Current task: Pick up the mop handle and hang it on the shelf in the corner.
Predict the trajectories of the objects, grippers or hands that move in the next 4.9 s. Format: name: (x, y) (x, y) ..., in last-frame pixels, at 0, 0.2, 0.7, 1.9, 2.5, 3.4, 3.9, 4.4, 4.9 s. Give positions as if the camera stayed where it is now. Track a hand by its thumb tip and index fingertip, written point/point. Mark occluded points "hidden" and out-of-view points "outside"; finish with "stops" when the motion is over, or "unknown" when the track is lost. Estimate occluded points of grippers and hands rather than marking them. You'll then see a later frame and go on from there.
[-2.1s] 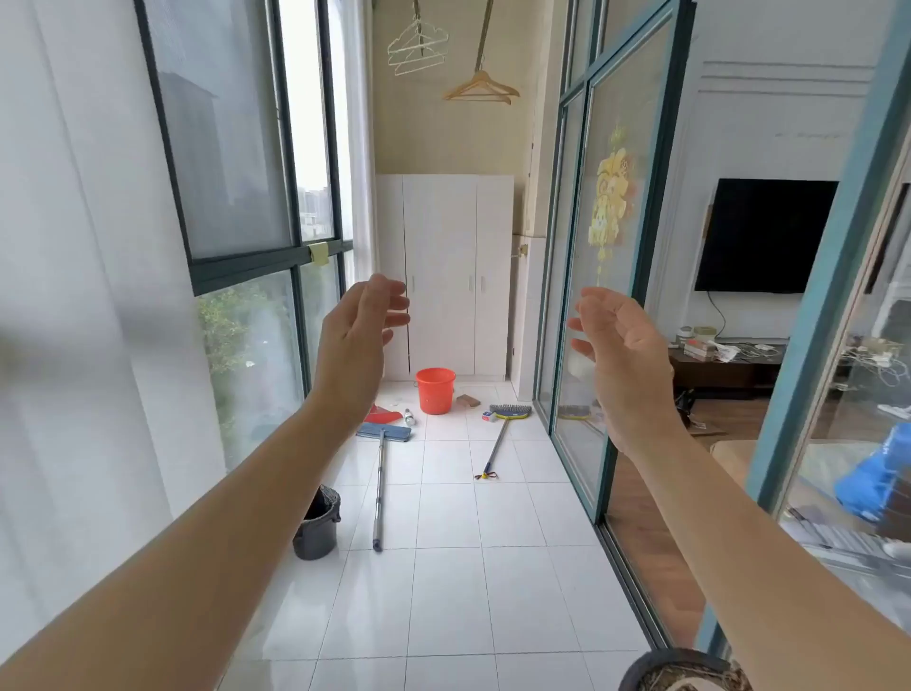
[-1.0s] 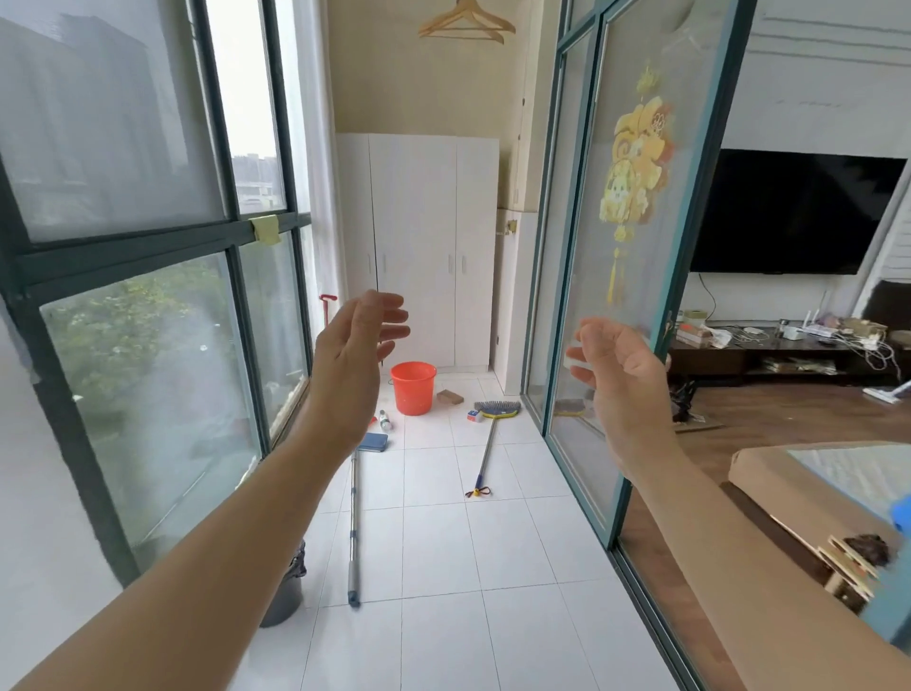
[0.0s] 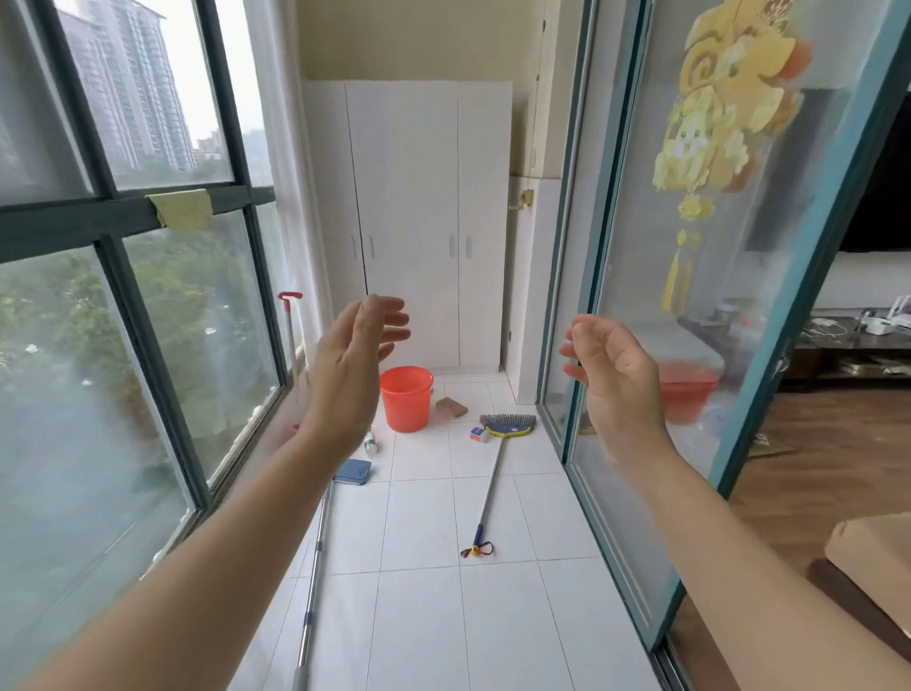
blue flat mop with metal handle: (317, 570) (317, 570) (317, 570) (317, 570) (317, 570) (317, 570) (316, 570) (308, 578) (292, 499)
left hand: (374, 298)/(407, 308) (416, 265)/(439, 274) (462, 263)/(475, 272) (311, 273)/(320, 276) (237, 303)/(239, 307) (286, 485)/(290, 483) (293, 544)/(296, 547) (296, 551)/(295, 548) (255, 480)/(255, 490)
right hand: (578, 325)/(569, 324) (556, 282)/(550, 279) (543, 274)/(540, 273) (351, 267)/(349, 267) (251, 302)/(250, 299) (291, 474)/(288, 478) (317, 553)/(309, 559) (313, 552)/(310, 559) (307, 478)/(304, 481)

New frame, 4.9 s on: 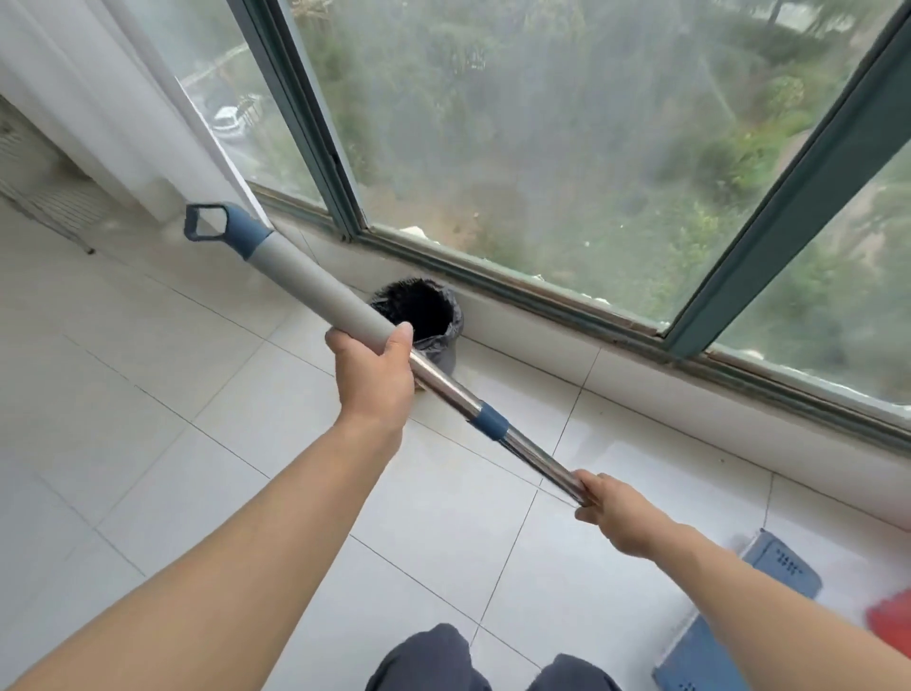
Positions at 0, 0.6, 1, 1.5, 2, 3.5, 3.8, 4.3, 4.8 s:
blue flat mop with metal handle: (548, 467) hidden hidden hidden hidden outside outside outside outside

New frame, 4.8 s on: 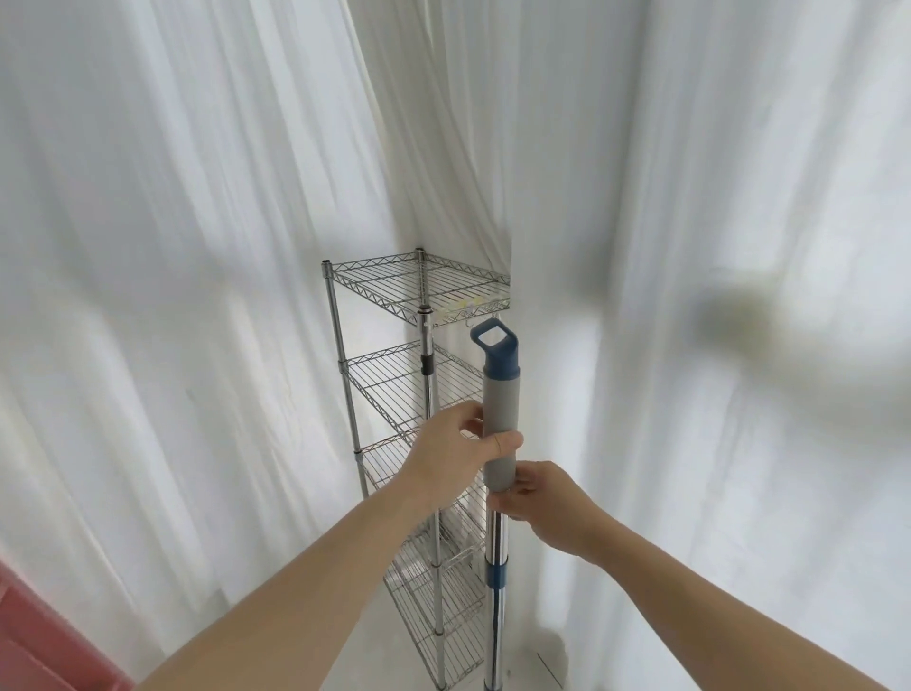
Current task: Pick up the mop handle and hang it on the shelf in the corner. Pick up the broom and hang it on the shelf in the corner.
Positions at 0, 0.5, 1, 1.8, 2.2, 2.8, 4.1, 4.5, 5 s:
blue flat mop with metal handle: (495, 606) (513, 499) (507, 467) (486, 449) (480, 456) (471, 450) (480, 467) (480, 467) hidden
left hand: (517, 430)/(509, 418) (522, 385)/(511, 378) (503, 366)/(488, 350) (471, 350)/(481, 327) (468, 349)/(473, 330) (470, 348)/(473, 330) (502, 299)/(521, 285) (557, 291)/(570, 277) (775, 435)/(804, 433)
right hand: (483, 502)/(497, 504) (496, 414)/(501, 416) (491, 402)/(487, 392) (476, 396)/(475, 387) (470, 402)/(470, 396) (469, 387)/(471, 389) (545, 279)/(537, 280) (620, 290)/(606, 290) (880, 480)/(862, 463)

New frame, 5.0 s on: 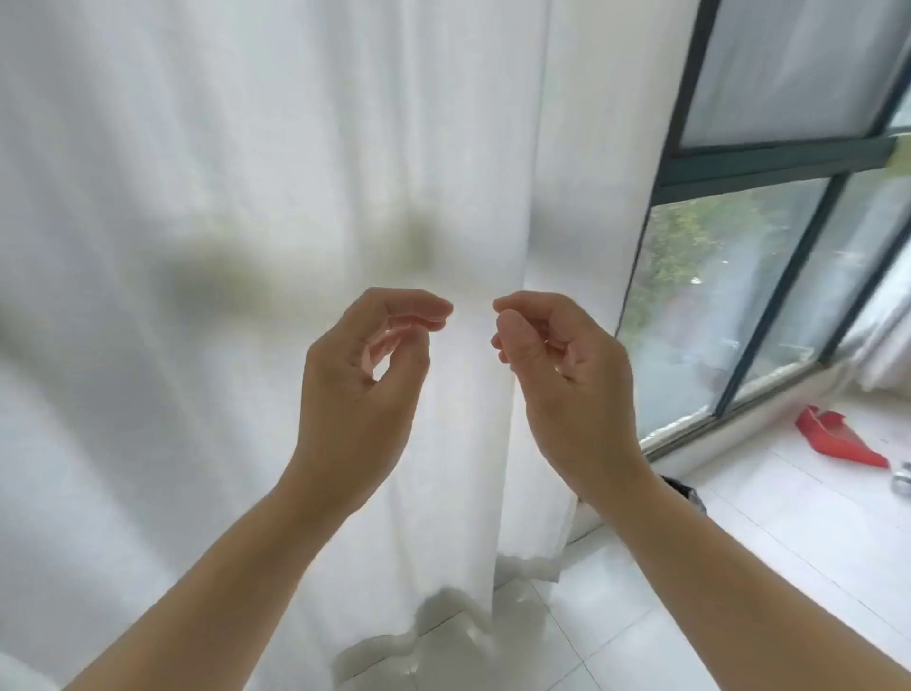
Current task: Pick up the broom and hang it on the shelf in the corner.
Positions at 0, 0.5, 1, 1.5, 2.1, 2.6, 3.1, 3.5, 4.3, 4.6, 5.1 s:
left hand: (415, 337)/(451, 317) outside outside outside outside outside outside outside outside outside outside
right hand: (502, 317)/(492, 313) outside outside outside outside outside outside outside outside outside outside

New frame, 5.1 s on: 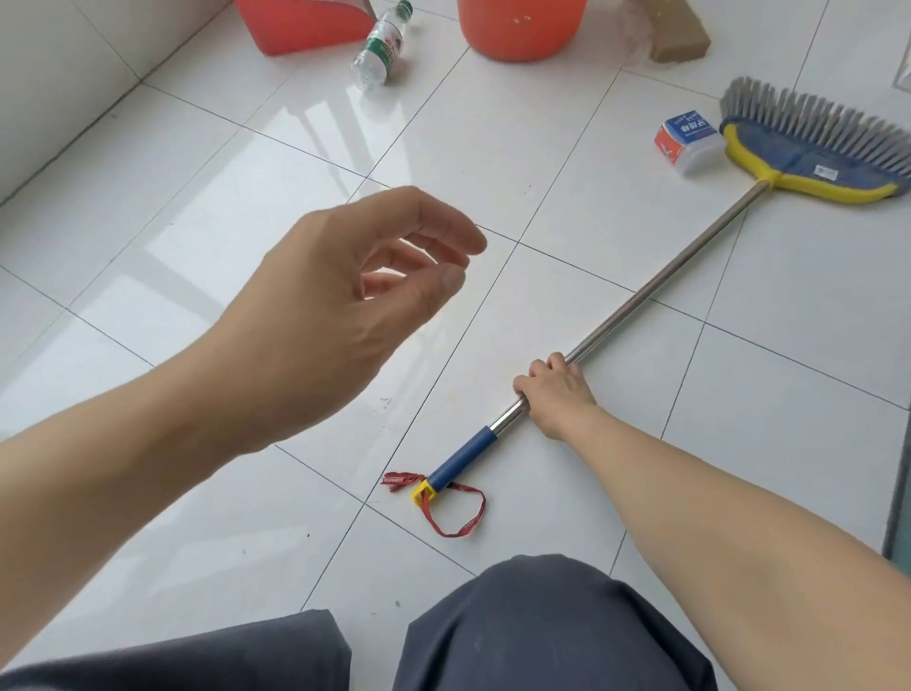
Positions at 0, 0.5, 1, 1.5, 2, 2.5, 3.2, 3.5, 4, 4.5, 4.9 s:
blue and yellow broom with red loop: (626, 309) (665, 208) hidden hidden hidden hidden hidden hidden hidden hidden hidden
left hand: (479, 273)/(498, 258) (456, 32)/outside unknown
right hand: (540, 400)/(523, 393) (539, 271)/(528, 270) unknown

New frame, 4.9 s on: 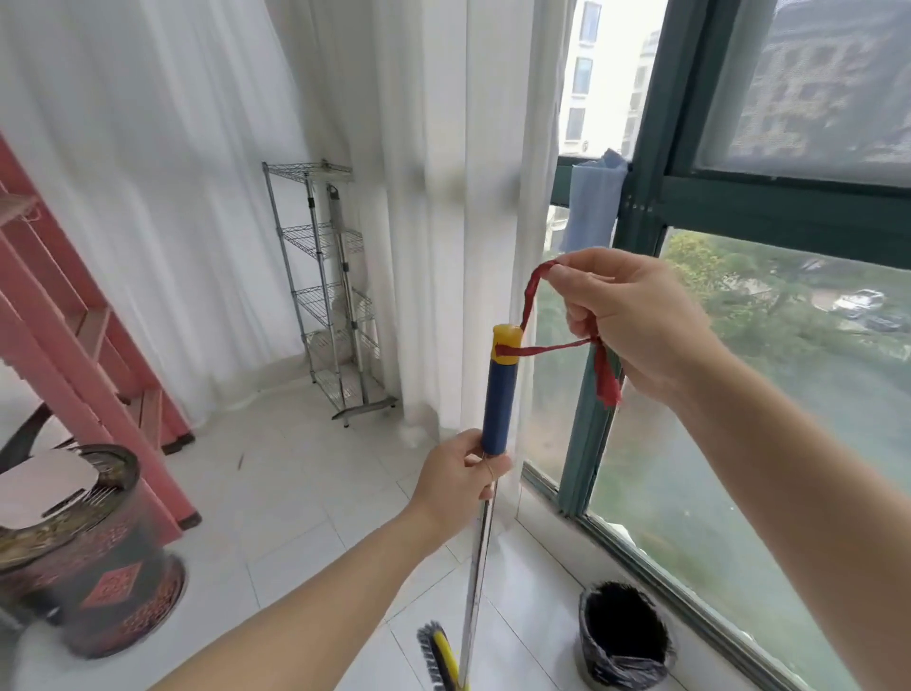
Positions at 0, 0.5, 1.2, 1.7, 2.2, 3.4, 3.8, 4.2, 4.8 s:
blue and yellow broom with red loop: (480, 556) (424, 413) (390, 311) (360, 269) (363, 248) (361, 230) (359, 227) stops
left hand: (507, 452)/(511, 444) (438, 368)/(439, 359) (392, 296)/(389, 291) (370, 250)/(368, 248) (370, 229)/(365, 229) (369, 219)/(366, 222) (360, 220)/(361, 220) (352, 198)/(349, 188) (352, 191)/(355, 185)
right hand: (551, 266)/(538, 273) (446, 222)/(441, 229) (374, 187)/(375, 191) (357, 172)/(359, 176) (361, 164)/(362, 167) (357, 168)/(351, 166) (354, 174)/(349, 171) stops

